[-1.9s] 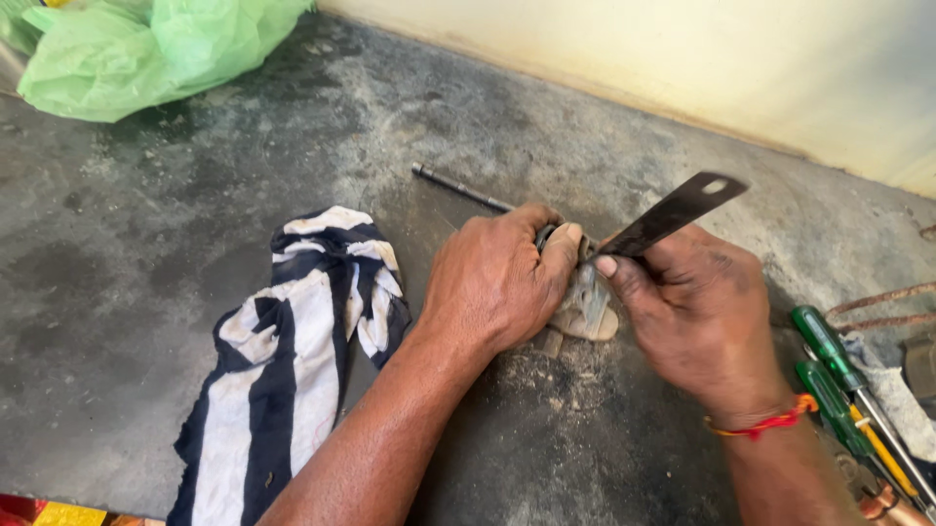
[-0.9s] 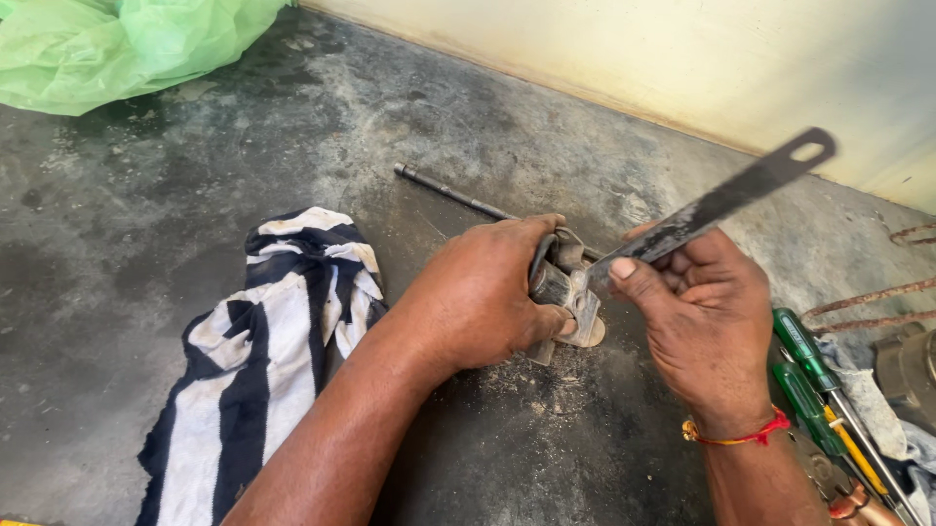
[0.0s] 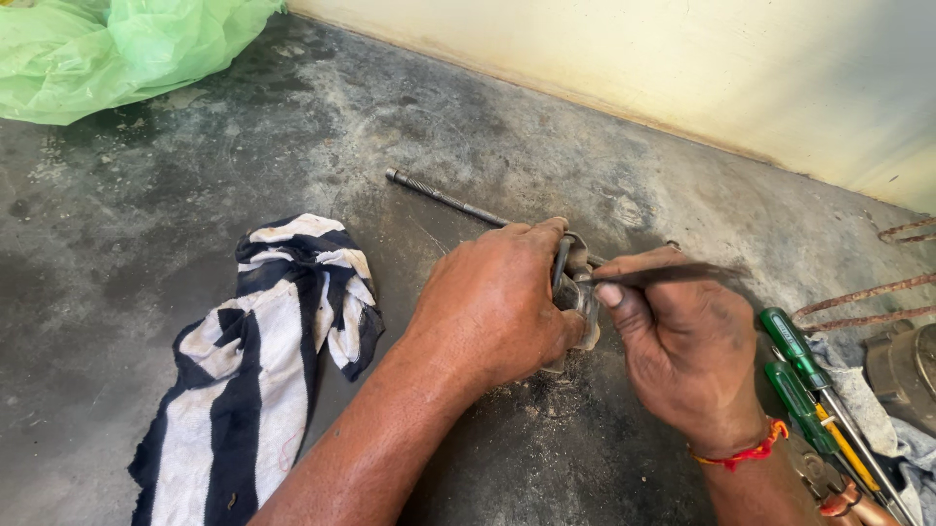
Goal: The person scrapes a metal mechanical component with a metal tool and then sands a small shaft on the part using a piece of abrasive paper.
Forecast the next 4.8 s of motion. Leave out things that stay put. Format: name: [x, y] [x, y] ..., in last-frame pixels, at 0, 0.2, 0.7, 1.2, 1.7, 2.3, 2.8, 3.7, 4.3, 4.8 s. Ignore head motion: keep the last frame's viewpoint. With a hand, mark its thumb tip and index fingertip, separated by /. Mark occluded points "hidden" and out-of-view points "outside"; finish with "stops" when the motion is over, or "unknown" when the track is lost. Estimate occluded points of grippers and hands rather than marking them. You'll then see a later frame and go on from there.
flat dark metal scraper blade: [658, 275] [670, 248] [672, 232] [652, 232] [666, 237] [706, 236] [698, 234] [704, 242] [664, 223] [652, 238]
small metal mechanical component: [573, 289] [575, 290] [583, 288] [592, 288] [586, 284] [578, 290] [570, 300] [562, 299] [567, 306] [564, 309]
left hand: [572, 328]/[554, 250] [575, 329]/[558, 224] [579, 330]/[562, 217] [584, 330]/[570, 231] [581, 330]/[562, 234] [579, 331]/[570, 219] [567, 342]/[578, 225] [565, 350]/[576, 237] [564, 354]/[576, 247] [571, 357]/[579, 249]
right hand: [596, 280]/[603, 269] [609, 267]/[616, 250] [613, 271]/[629, 266] [603, 273]/[612, 261] [617, 272]/[622, 259] [629, 279]/[625, 266] [624, 286]/[619, 276] [634, 288]/[626, 280] [605, 288]/[633, 312] [601, 298]/[621, 320]

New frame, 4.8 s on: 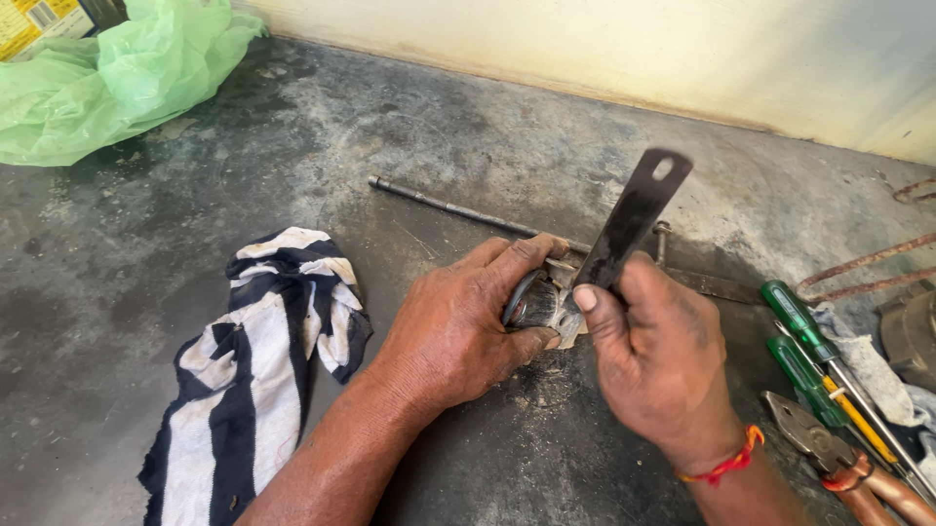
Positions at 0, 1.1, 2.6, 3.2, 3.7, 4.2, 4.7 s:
flat dark metal scraper blade: [626, 225] [646, 231] [656, 254] [672, 245] [697, 237] [679, 234] [695, 228]
left hand: [554, 349]/[555, 242] [549, 347]/[554, 238] [552, 335]/[539, 227] [552, 338]/[547, 227] [552, 335]/[552, 229] [547, 334]/[553, 224] [550, 339]/[561, 230]
right hand: [580, 289]/[603, 310] [588, 291]/[596, 285] [589, 287]/[598, 280] [600, 282]/[600, 270] [619, 290]/[620, 279] [597, 286]/[616, 275] [611, 283]/[626, 270]

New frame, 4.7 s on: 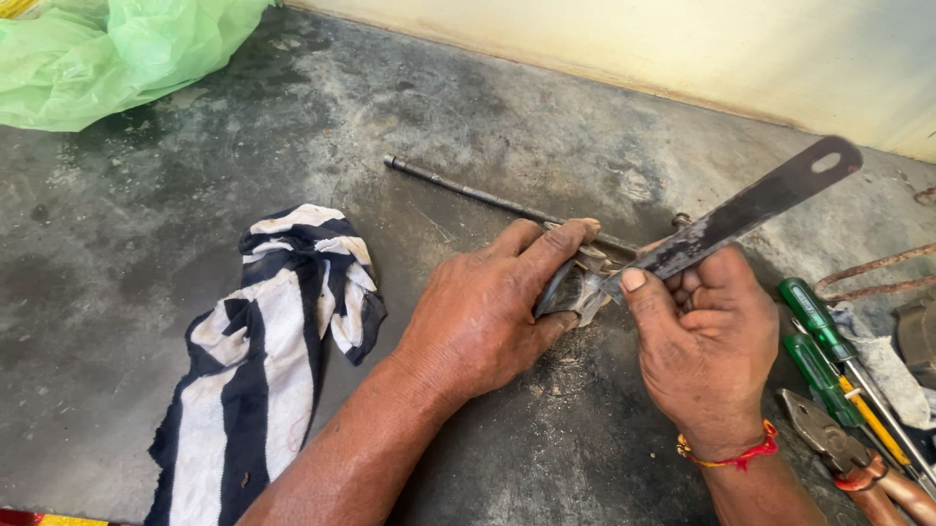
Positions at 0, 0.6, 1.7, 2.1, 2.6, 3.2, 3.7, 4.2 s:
flat dark metal scraper blade: [727, 218] [711, 220] [687, 241] [703, 238] [708, 232] [707, 284] [707, 298] [730, 269]
small metal mechanical component: [575, 288] [573, 288] [570, 286] [555, 272] stops
left hand: [570, 327]/[587, 215] [570, 330]/[588, 217] [574, 325]/[585, 203] [567, 315]/[555, 190] [561, 312]/[546, 191] stops
right hand: [634, 272]/[651, 259] [621, 273]/[632, 262] [599, 282]/[609, 266] [609, 283]/[613, 267] [608, 269]/[627, 248] [603, 293]/[626, 279] [605, 284]/[625, 270] [618, 281]/[640, 260]

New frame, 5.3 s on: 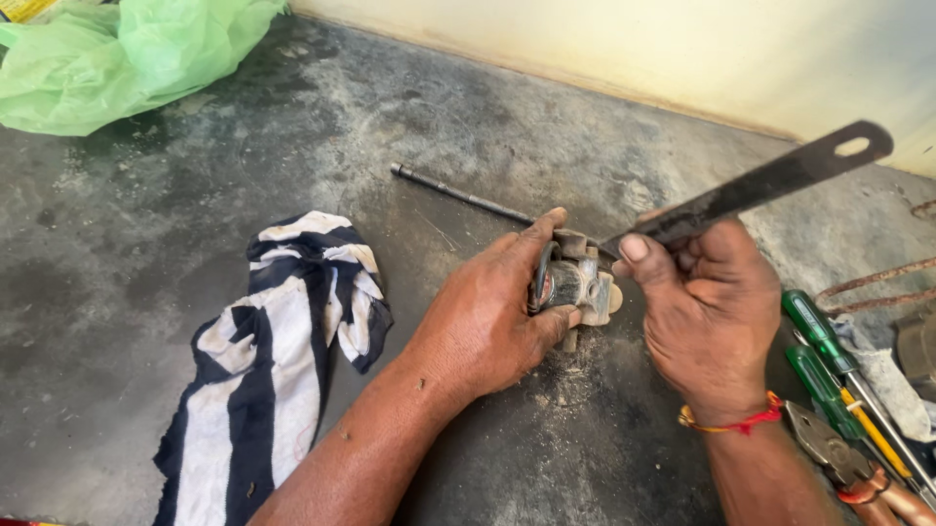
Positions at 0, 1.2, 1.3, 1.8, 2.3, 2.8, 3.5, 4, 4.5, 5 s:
flat dark metal scraper blade: [743, 191] [656, 274] [644, 264] [695, 265] [630, 345] [650, 209] [625, 292] [625, 264] [627, 314] [712, 261]
right hand: [631, 241]/[647, 226] [604, 275]/[607, 264] [602, 262]/[611, 254] [621, 256]/[630, 251] [603, 296]/[598, 262] [611, 268]/[620, 259] [588, 278]/[613, 255] [595, 272]/[607, 264] [588, 280]/[591, 287] [627, 273]/[630, 258]

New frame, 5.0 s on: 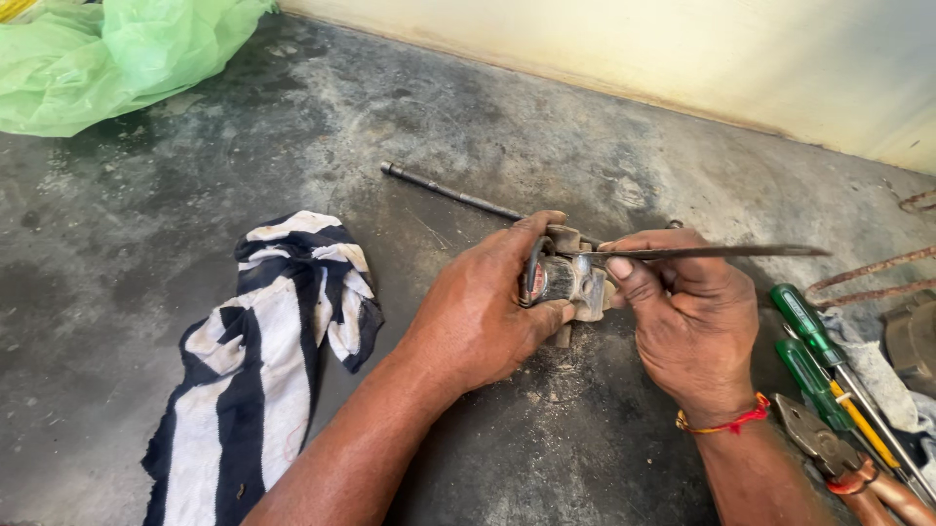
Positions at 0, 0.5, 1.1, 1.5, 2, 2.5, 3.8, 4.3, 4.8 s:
flat dark metal scraper blade: [699, 253] [646, 293] [677, 304] [705, 257] [662, 356] [674, 261] [726, 233] [730, 236] [703, 193]
right hand: [615, 267]/[618, 251] [610, 289]/[613, 271] [617, 284]/[619, 282] [620, 278]/[620, 261] [612, 311]/[594, 285] [620, 270]/[614, 263] [633, 266]/[636, 250] [626, 264]/[632, 244] [621, 266]/[625, 252]

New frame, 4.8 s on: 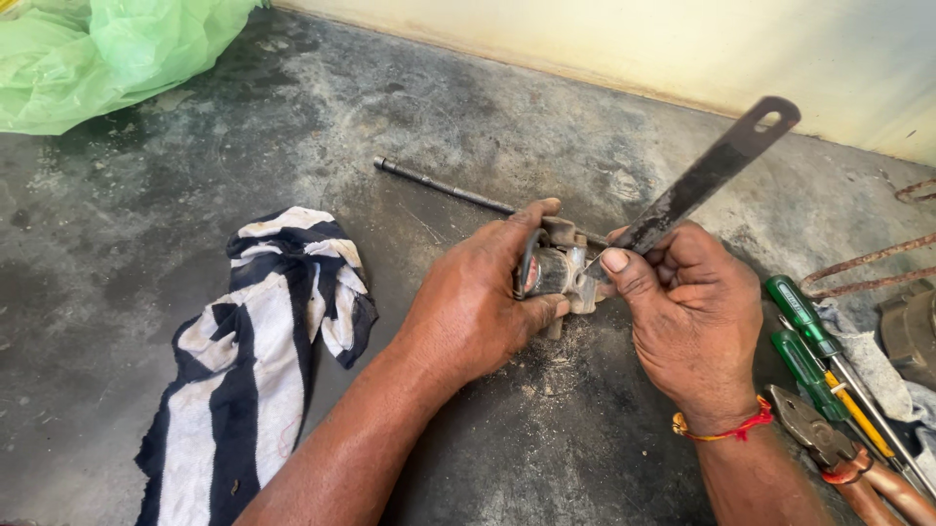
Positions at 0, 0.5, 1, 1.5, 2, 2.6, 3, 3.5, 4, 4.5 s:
flat dark metal scraper blade: [693, 186] [719, 234] [683, 235] [711, 246] [738, 240] [707, 236] [709, 208] [683, 224] [668, 233] [701, 230]
small metal mechanical component: [556, 273] [575, 276] [573, 278] [577, 278] [577, 271] [573, 276] [577, 275] [576, 274] [570, 276] [577, 273]
left hand: [567, 309]/[551, 190] [576, 315]/[576, 202] [573, 313]/[574, 203] [570, 317]/[572, 201] stops
right hand: [613, 260]/[616, 245] [621, 260]/[635, 243] [610, 261]/[620, 249] [616, 262]/[626, 238] [630, 259]/[639, 242] [614, 270]/[621, 251] [617, 259]/[623, 247] [612, 259]/[619, 246] [599, 274]/[608, 262] [611, 259]/[621, 246]

